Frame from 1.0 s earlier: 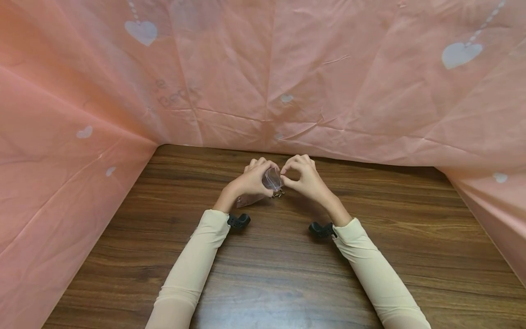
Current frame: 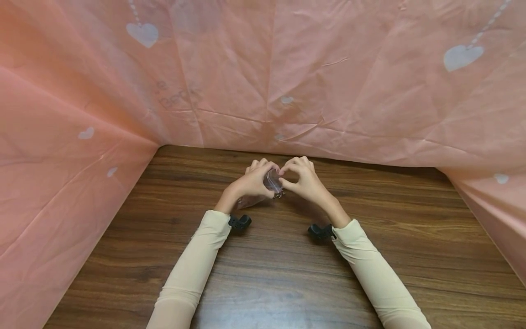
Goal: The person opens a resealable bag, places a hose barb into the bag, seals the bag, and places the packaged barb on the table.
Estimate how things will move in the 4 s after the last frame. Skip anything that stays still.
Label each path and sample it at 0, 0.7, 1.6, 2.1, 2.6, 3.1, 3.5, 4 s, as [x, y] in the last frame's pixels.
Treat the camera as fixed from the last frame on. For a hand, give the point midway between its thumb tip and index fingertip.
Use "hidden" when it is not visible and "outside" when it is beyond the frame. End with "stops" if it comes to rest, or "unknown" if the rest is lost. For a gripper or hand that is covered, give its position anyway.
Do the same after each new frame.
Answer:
right hand: [284, 178] [287, 177] [293, 185] [293, 190] [291, 192] [290, 194] stops

